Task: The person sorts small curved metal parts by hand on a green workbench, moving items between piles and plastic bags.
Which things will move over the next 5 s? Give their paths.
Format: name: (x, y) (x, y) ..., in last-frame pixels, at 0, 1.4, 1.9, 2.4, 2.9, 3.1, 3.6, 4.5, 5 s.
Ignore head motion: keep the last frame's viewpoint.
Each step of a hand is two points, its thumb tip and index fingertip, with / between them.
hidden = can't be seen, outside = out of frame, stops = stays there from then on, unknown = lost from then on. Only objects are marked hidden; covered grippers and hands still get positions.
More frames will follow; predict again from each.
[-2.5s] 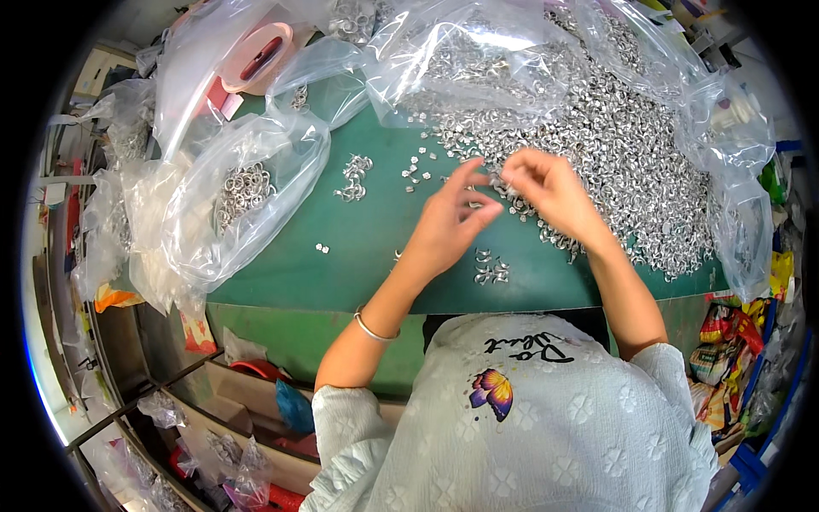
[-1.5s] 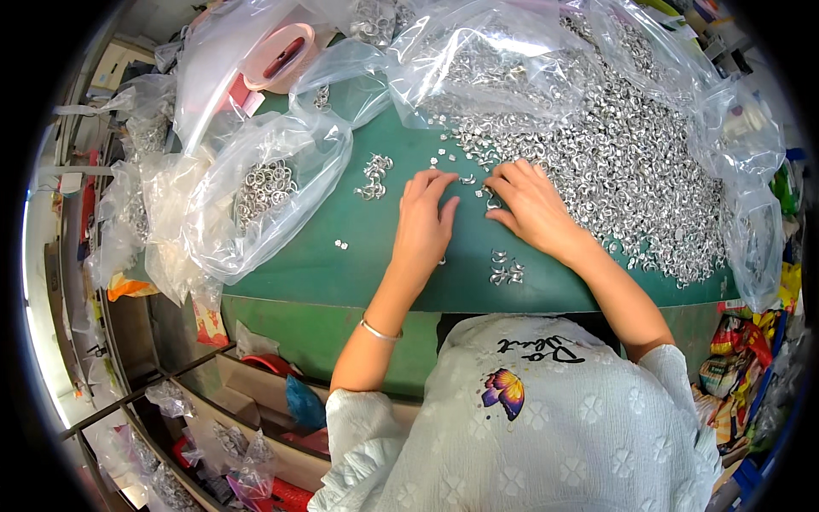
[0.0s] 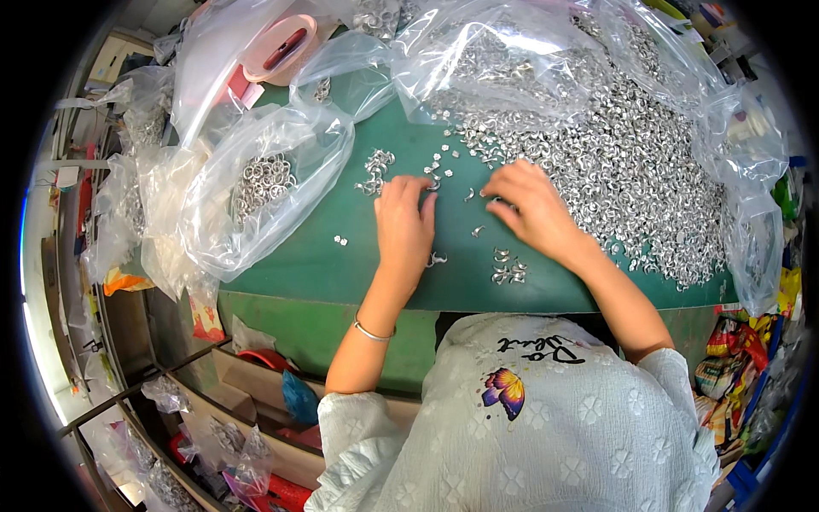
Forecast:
small curved metal part: (434, 186) (414, 199) (414, 199) (414, 199) (414, 199) (414, 199) (414, 199) hidden hidden
left hand: (433, 197)/(431, 185) (491, 263)/(497, 248) (451, 274)/(428, 244) (416, 239)/(397, 214) (405, 189)/(400, 176) (585, 365)/(604, 331) outside/(636, 501) (425, 217)/(432, 185) (410, 169)/(410, 144)
right hand: (490, 210)/(489, 197) (499, 222)/(503, 214) (465, 239)/(461, 225) (429, 195)/(427, 182) (430, 183)/(417, 171) (459, 170)/(449, 160) (489, 190)/(500, 148) (475, 176)/(468, 141) (454, 170)/(448, 145)

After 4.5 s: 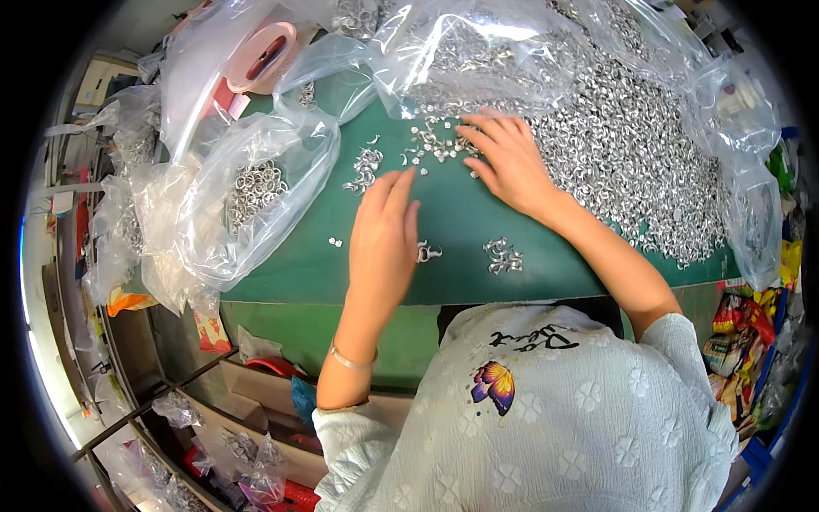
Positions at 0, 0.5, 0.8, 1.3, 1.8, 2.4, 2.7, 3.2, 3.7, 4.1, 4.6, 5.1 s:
small curved metal part: hidden hidden hidden hidden (448, 165) (450, 208) (449, 211) (453, 218) (467, 230) hidden hidden hidden
small curved metal part: hidden hidden hidden hidden hidden hidden (380, 180) (411, 193) (458, 221) hidden hidden hidden
left hand: (416, 212)/(420, 180) (399, 166)/(398, 142) (387, 149)/(387, 136) (406, 196)/(403, 179) (367, 184)/(362, 169) (375, 183)/(370, 176) (378, 189)/(375, 182) (404, 211)/(404, 202) (448, 237)/(452, 216) (464, 243)/(474, 218) (442, 190)/(445, 157) (427, 152)/(418, 125)
right hand: (464, 168)/(454, 134) (443, 163)/(435, 139) (465, 143)/(461, 128) (429, 151)/(426, 143) (453, 169)/(457, 164) (453, 215)/(453, 207) (451, 217)/(451, 209) (456, 220)/(454, 210) (443, 174)/(445, 169) (484, 188)/(481, 177) (503, 158)/(494, 129) (465, 166)/(461, 130)

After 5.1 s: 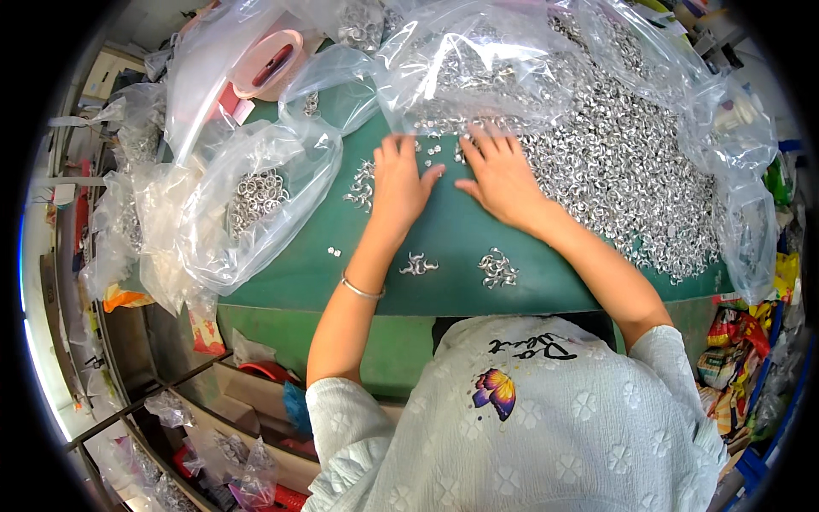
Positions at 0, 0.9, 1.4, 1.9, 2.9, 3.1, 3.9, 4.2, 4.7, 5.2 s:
left hand: (427, 165)/(418, 139) (441, 178)/(440, 166) (440, 189)/(440, 182) (436, 193)/(435, 181) (450, 203)/(447, 196) (435, 178)/(433, 158) (429, 187)/(422, 159) (443, 189)/(439, 166) (438, 163)/(439, 157) (442, 165)/(442, 158)
right hand: (463, 180)/(460, 145) (472, 162)/(475, 149) (486, 158)/(479, 155) (493, 143)/(484, 137) (483, 159)/(475, 148) (450, 154)/(435, 137) (485, 161)/(477, 144) (481, 159)/(477, 148) (473, 147)/(467, 137) (484, 171)/(477, 152)

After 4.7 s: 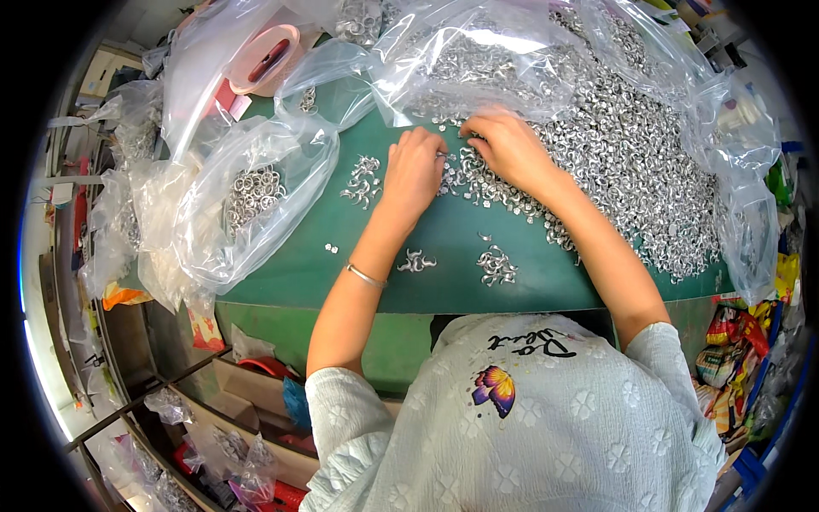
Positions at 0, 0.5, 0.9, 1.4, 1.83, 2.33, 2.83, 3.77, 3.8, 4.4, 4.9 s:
bunch of small metal discs: (449, 177) (449, 177) (449, 177) (449, 177) (449, 177) (449, 177) hidden hidden hidden hidden (466, 165)
small curved metal part: (443, 155) (444, 161) (474, 190) (486, 221) hidden hidden hidden hidden hidden hidden hidden
left hand: (439, 157)/(440, 151) (442, 159)/(443, 153) (468, 198)/(467, 184) (476, 227)/(478, 213) (370, 201)/(369, 191) (433, 190)/(430, 166) (456, 193)/(455, 182) (464, 167)/(471, 150) (466, 168)/(473, 152) (462, 169)/(468, 163) (467, 168)/(473, 148)
right hand: (475, 141)/(468, 131) (485, 167)/(478, 147) (478, 192)/(478, 183) (491, 227)/(492, 218) (493, 192)/(489, 167) (483, 181)/(475, 167) (488, 164)/(488, 151) (489, 166)/(483, 151) (489, 169)/(484, 155) (511, 151)/(507, 146) (509, 185)/(507, 171)

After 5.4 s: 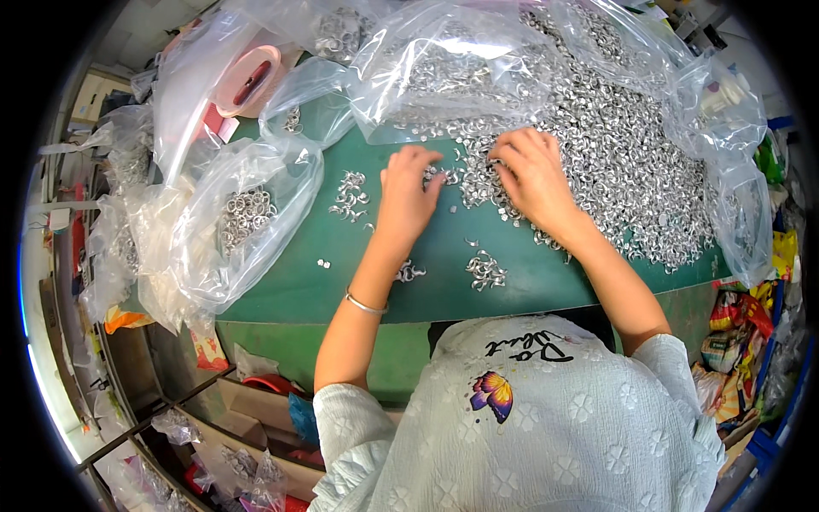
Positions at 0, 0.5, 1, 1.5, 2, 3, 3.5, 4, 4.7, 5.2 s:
bunch of small metal discs: (442, 175) (442, 175) (442, 175) (442, 175) (442, 175) (442, 175) (442, 175) (416, 193) (407, 188) (405, 198)
left hand: (435, 174)/(438, 156) (435, 168)/(436, 154) (423, 200)/(425, 174) (426, 193)/(427, 180) (431, 187)/(439, 191) (417, 192)/(415, 183) (423, 192)/(415, 165) (426, 202)/(423, 187) (345, 267)/(327, 248) (388, 204)/(378, 168)
right hand: (500, 167)/(493, 155) (486, 156)/(483, 148) (463, 188)/(460, 177) (459, 178)/(453, 161) (469, 200)/(461, 181) (458, 206)/(457, 196) (451, 163)/(446, 152) (473, 179)/(469, 169) (419, 206)/(405, 171) (412, 213)/(398, 184)

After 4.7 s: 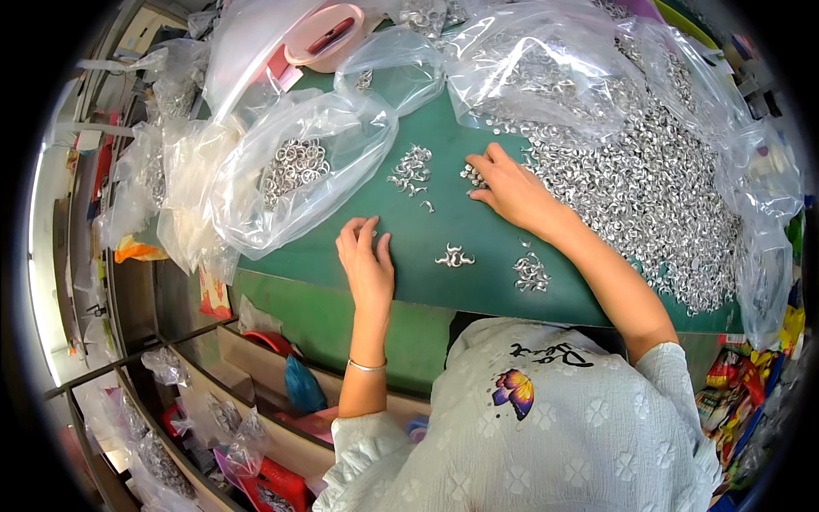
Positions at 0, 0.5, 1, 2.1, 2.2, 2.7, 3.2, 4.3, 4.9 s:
cluster of curved metal parts: (411, 170) (415, 162) (390, 145) (390, 158) stops
bunch of small metal discs: (473, 175) (469, 183) (426, 209) (375, 228) (372, 229) (357, 235) stops
left hand: (388, 239)/(374, 217) (443, 187)/(442, 149) (407, 150)/(406, 129) (398, 233)/(393, 217) (388, 229)/(385, 220) (437, 235)/(437, 215) (479, 191)/(485, 163) (462, 150)/(467, 135) (459, 172)/(456, 158)
right hand: (476, 195)/(469, 158) (467, 201)/(459, 170) (426, 221)/(424, 198) (460, 181)/(459, 171) (505, 173)/(508, 148) (516, 146)/(516, 133) (564, 187)/(564, 158) (549, 153)/(544, 138) (509, 166)/(510, 152)

